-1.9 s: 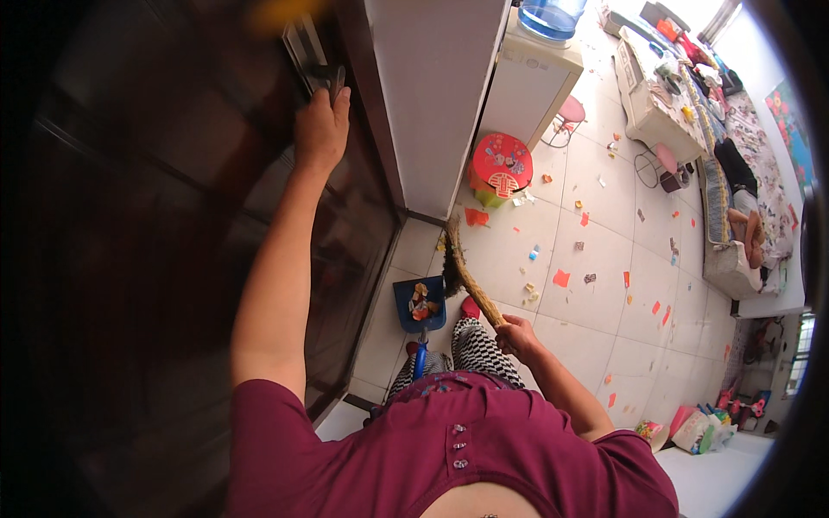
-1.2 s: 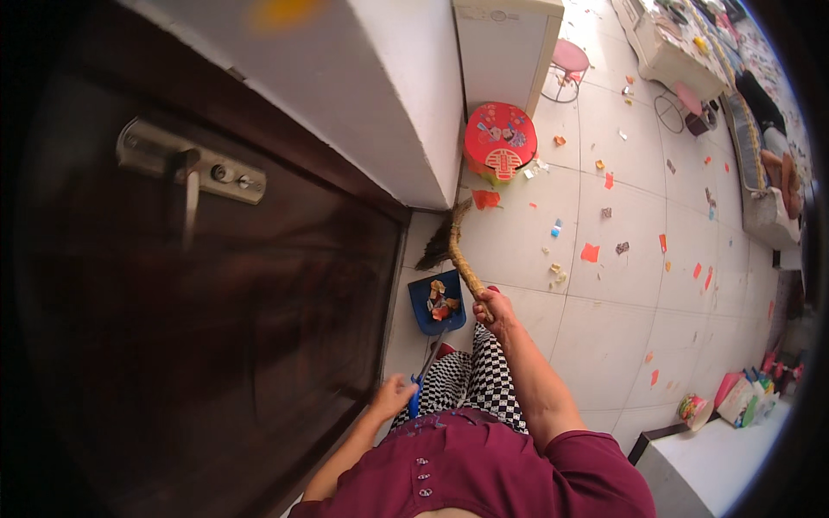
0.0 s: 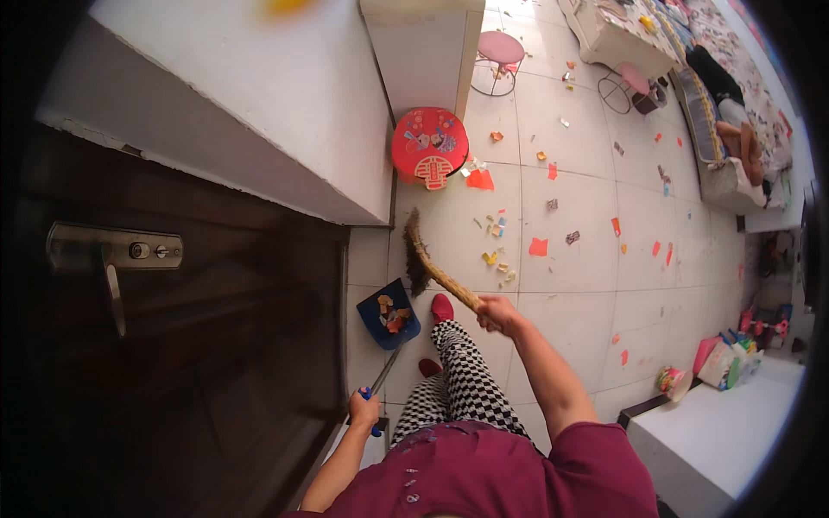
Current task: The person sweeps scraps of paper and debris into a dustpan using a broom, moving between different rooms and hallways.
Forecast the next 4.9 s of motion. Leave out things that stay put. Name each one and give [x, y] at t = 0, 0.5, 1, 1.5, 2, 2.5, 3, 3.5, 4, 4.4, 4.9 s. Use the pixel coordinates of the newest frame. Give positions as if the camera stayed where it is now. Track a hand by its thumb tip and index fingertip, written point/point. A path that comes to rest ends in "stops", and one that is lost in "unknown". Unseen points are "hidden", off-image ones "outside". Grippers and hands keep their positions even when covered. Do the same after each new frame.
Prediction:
straw broom: [427, 267] [481, 302] [529, 322] [574, 367] [606, 390] [588, 377] [615, 426] [649, 377] [663, 424] [683, 358] [685, 402]
blue long-handled dustpan: [390, 317] [390, 317] [397, 316] [435, 307] [492, 279] [504, 284] [547, 282] [582, 283] [611, 292] [616, 289] [619, 289]
small red paper scrap: [624, 357] [624, 357] [624, 357] [624, 357] [624, 357] [624, 357] [624, 357] [624, 357] [655, 374] [670, 371] [670, 371]
left hand: [375, 397]/[369, 392] [375, 391]/[368, 385] [387, 398]/[382, 394] [431, 390]/[424, 384] [485, 359]/[480, 350] [506, 348]/[501, 342] [564, 335]/[559, 333] [637, 329]/[634, 328] [668, 330]/[664, 329] [672, 317]/[670, 319] [681, 318]/[679, 319]
right hand: [480, 308]/[475, 304] [500, 353]/[496, 345] [551, 362]/[550, 364] [587, 405]/[585, 397] [570, 440]/[572, 436] [559, 391]/[560, 392] [576, 448]/[583, 444] [623, 410]/[624, 402] [644, 435]/[642, 433] [667, 401]/[665, 394] [673, 414]/[671, 412]

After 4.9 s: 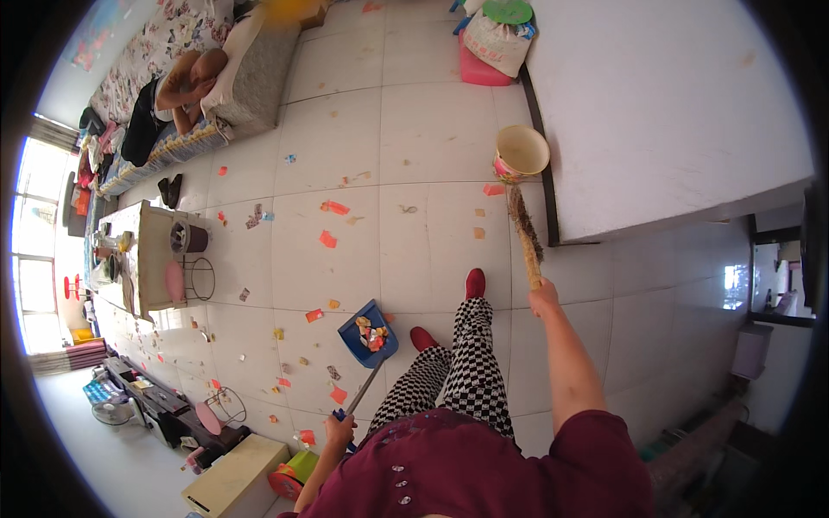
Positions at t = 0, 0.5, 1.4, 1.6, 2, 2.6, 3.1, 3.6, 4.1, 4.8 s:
straw broom: [527, 243] [481, 246] [466, 124] [504, 96] [493, 108] [499, 76] [448, 114] [478, 92] [497, 75] [508, 125]
blue long-handled dustpan: [369, 337] [381, 308] [382, 216] [386, 203] [385, 192] [384, 191] [381, 196] [377, 199] [375, 206] [387, 201]
small red paper scrap: [494, 189] [424, 176] [377, 175] [377, 175] [377, 175] [377, 175] [387, 80] [329, 85] [315, 162] [315, 162]
left hand: [351, 416]/[352, 423] [351, 389]/[352, 396] [353, 297]/[354, 305] [349, 282]/[349, 288] [356, 266]/[356, 274] [366, 263]/[366, 268] [362, 264]/[361, 270] [362, 260]/[363, 266] [365, 247]/[358, 258] [370, 247]/[369, 257]
right hand: [531, 297]/[532, 287] [540, 310]/[533, 286] [524, 179]/[516, 160] [529, 140]/[529, 124] [513, 142]/[514, 136] [519, 106]/[516, 98] [520, 140]/[508, 129] [563, 154]/[556, 132] [576, 156]/[573, 133] [581, 184]/[571, 162]

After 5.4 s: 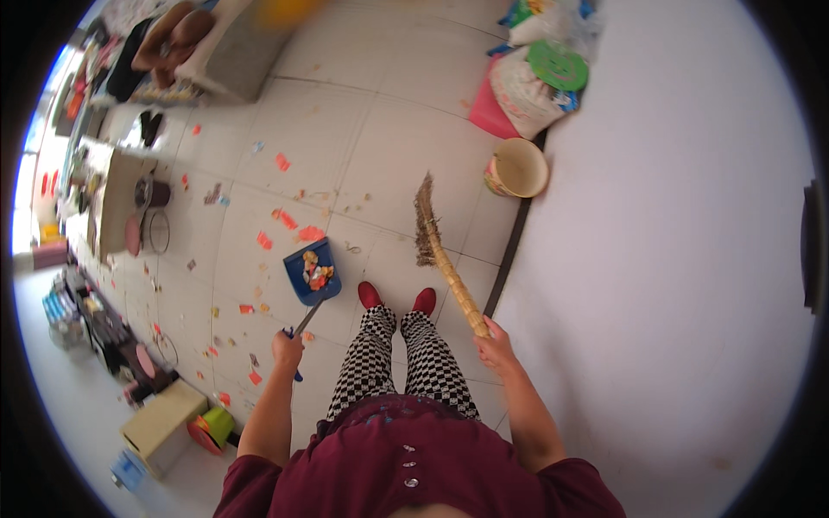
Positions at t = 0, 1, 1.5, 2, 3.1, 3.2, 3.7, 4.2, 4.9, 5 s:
straw broom: [440, 256] [373, 231] [406, 193] [445, 93] [336, 163] [336, 150] [438, 60] [467, 14] outside outside
blue long-handled dustpan: [312, 273] [281, 296] [288, 279] [288, 267] [277, 262] [278, 246] [330, 102] [348, 53] [341, 45] [345, 42]
left hand: [296, 335]/[294, 340] [281, 373]/[278, 377] [282, 363]/[278, 366] [291, 352]/[287, 353] [275, 342]/[272, 344] [271, 327]/[267, 328] [288, 173]/[284, 181] [318, 91]/[311, 97] [315, 76]/[309, 82] [319, 70]/[312, 76]
right hand: [476, 340]/[481, 318] [422, 306]/[431, 278] [438, 242]/[442, 225] [470, 134]/[468, 118] [386, 190]/[390, 178] [398, 175]/[399, 164] [449, 92]/[453, 87] [494, 45]/[495, 35] outside outside

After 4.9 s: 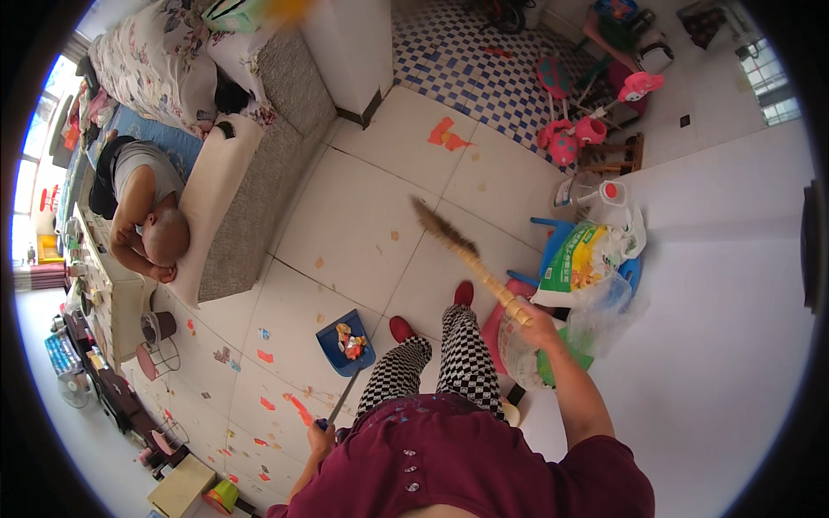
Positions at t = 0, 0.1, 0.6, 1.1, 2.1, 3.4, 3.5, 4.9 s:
straw broom: [471, 262] [499, 238] [464, 233] [514, 186] [464, 177] [427, 110] [404, 113] [405, 236]
blue long-handled dustpan: [346, 344] [350, 340] [369, 304] [387, 277] [376, 284] [361, 291] [356, 287] [349, 358]
large red paper scrap: [447, 135] [447, 135] [447, 135] [447, 135] [393, 199] [362, 261] stops
left hand: [329, 423]/[324, 425] [331, 420]/[326, 423] [360, 394]/[356, 398] [376, 371]/[371, 374] [382, 375]/[376, 377] [382, 387]/[377, 386] [382, 386]/[375, 386] [394, 443]/[386, 441]
right hand: [520, 325]/[517, 302] [529, 300]/[529, 277] [534, 269]/[521, 252] [539, 226]/[535, 216] [540, 204]/[528, 187] [454, 138]/[453, 132] [440, 139]/[436, 135] [435, 277]/[434, 266]

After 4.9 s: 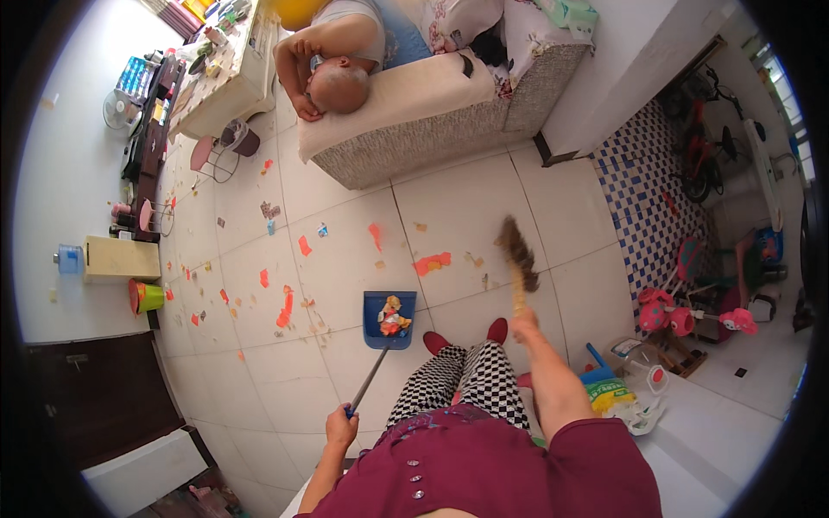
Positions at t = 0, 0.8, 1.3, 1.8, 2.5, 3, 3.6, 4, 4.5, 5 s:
straw broom: [518, 275] [472, 306] [413, 273] [380, 252] [374, 219] [323, 278] [324, 280] [286, 272] [275, 260] [302, 322]
blue long-handled dustpan: [389, 320] [371, 336] [355, 342] [348, 328] [337, 333] [341, 365] [362, 396] [353, 375] [318, 373] [352, 407]
large red paper scrap: [431, 263] [431, 263] [308, 277] [289, 277] stops
left hand: [356, 414]/[349, 406] [354, 416]/[347, 411] [352, 416]/[349, 413] [356, 415]/[352, 408] [397, 408]/[388, 408] [445, 409]/[438, 414] [467, 393]/[465, 402] [440, 364]/[445, 372] [401, 359]/[407, 365] [428, 383]/[435, 389]
right hand: [512, 322]/[516, 314] [496, 362]/[496, 346] [489, 329]/[487, 305] [438, 280]/[435, 268] [402, 219]/[405, 215] [367, 236]/[361, 231] [327, 232]/[326, 237] [303, 212]/[297, 219] [292, 214]/[287, 217] [288, 284]/[290, 287]

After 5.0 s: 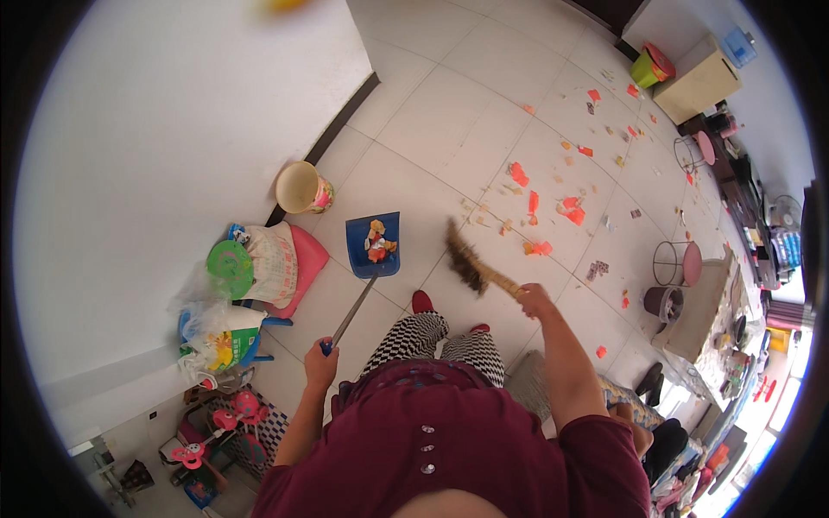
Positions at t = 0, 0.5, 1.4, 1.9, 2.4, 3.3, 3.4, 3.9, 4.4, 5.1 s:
straw broom: [483, 269] [427, 281] [507, 283] [500, 305] [525, 242] [530, 282] [526, 318] [560, 292] [582, 322] [615, 311]
blue long-handled dustpan: [374, 246] [345, 265] [352, 267] [345, 268] [345, 266] [353, 261] [358, 261] [385, 244] [471, 183] [583, 190]
left hand: [337, 349]/[329, 341] [330, 342]/[322, 337] [328, 322]/[322, 319] [321, 321]/[317, 319] [321, 317]/[317, 316] [319, 318]/[315, 319] [319, 318]/[315, 320] [328, 294]/[324, 296] [399, 232]/[390, 227] [521, 185]/[517, 176]
right hand: [518, 301]/[515, 292] [476, 305]/[475, 294] [537, 318]/[539, 309] [531, 341]/[535, 329] [544, 306]/[549, 293] [540, 337]/[541, 333] [530, 359]/[530, 358] [553, 333]/[554, 334] [570, 340]/[572, 342] [594, 333]/[595, 333]

